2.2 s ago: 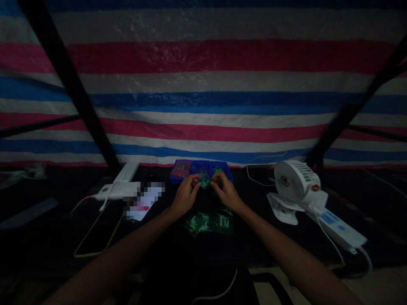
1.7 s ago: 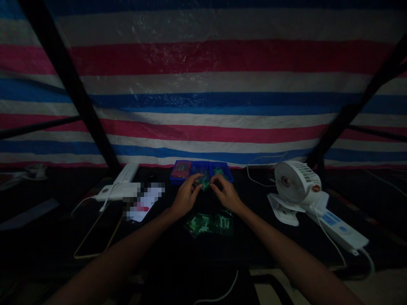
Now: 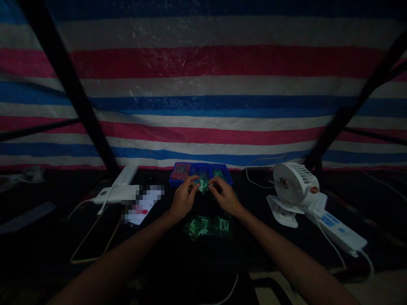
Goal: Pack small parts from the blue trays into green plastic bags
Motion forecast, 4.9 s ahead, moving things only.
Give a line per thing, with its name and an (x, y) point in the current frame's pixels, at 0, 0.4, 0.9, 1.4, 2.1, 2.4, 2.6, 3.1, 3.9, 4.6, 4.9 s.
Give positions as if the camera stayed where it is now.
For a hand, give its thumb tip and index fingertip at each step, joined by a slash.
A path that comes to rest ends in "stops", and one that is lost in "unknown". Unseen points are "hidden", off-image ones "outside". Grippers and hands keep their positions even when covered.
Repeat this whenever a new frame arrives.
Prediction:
left hand: (198, 185)/(199, 179) (196, 185)/(200, 179) (198, 185)/(199, 180) (197, 185)/(197, 176) (200, 186)/(201, 186) (197, 186)/(200, 178) (197, 187)/(203, 180) (200, 185)/(202, 187) (200, 186)/(201, 185) stops

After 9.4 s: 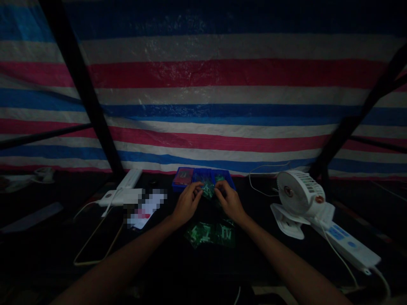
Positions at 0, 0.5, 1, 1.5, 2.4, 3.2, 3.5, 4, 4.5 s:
left hand: (201, 192)/(203, 186) (201, 194)/(204, 187) (201, 192)/(202, 185) (201, 192)/(203, 188) (201, 192)/(204, 189) (199, 193)/(204, 185) (199, 195)/(205, 186) (203, 192)/(204, 196) (198, 191)/(202, 184)

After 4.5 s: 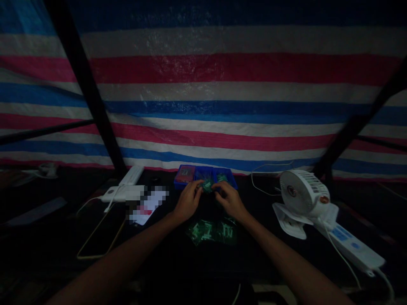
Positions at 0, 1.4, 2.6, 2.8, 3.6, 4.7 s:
small green plastic bag: (207, 186) (211, 186) (224, 176) (223, 178) stops
crinkled green plastic bag: (201, 231) (201, 231) (201, 231) (201, 231) (201, 231) (198, 214)
left hand: (200, 189)/(204, 183) (205, 194)/(207, 187) (206, 194)/(210, 193) (207, 195)/(210, 193) (208, 197)/(208, 200) (206, 201)/(206, 202)
right hand: (216, 193)/(212, 190) (220, 190)/(216, 187) (229, 182)/(228, 173) (228, 183)/(227, 173) (213, 196)/(209, 198) (211, 198)/(208, 199)

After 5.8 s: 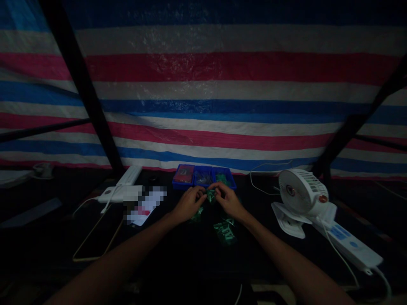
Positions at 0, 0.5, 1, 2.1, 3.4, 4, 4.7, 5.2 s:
small green plastic bag: (211, 195) (209, 192) (207, 196) (207, 193) (207, 188) (208, 188) (209, 190) (207, 186)
left hand: (206, 196)/(207, 193) (204, 192)/(204, 191) (203, 191)/(205, 189) (206, 192)/(204, 192) (202, 188)/(204, 191) (203, 190)/(204, 193) (204, 192)/(205, 189) (201, 189)/(201, 184)

